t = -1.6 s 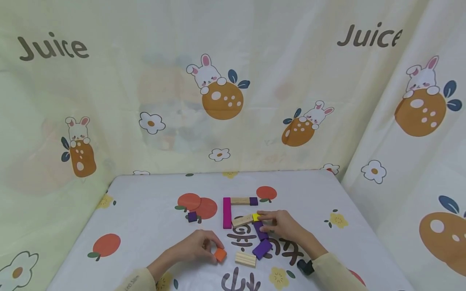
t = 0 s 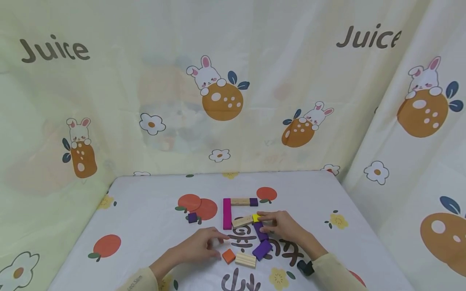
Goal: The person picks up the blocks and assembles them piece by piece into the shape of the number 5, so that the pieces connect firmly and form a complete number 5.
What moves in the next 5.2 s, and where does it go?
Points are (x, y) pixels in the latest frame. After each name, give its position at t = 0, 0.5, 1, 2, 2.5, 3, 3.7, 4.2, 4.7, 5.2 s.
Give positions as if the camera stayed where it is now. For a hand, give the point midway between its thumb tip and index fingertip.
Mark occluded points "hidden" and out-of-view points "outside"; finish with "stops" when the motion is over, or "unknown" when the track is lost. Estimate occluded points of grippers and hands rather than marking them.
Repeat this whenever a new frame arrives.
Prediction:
small purple cube block: (192, 217) (192, 217) (192, 217) (199, 219) (210, 245) (212, 244) (217, 244) (220, 245) stops
left hand: (234, 244) (214, 221) (201, 214) (207, 218) (218, 239) (221, 240) (227, 240) stops

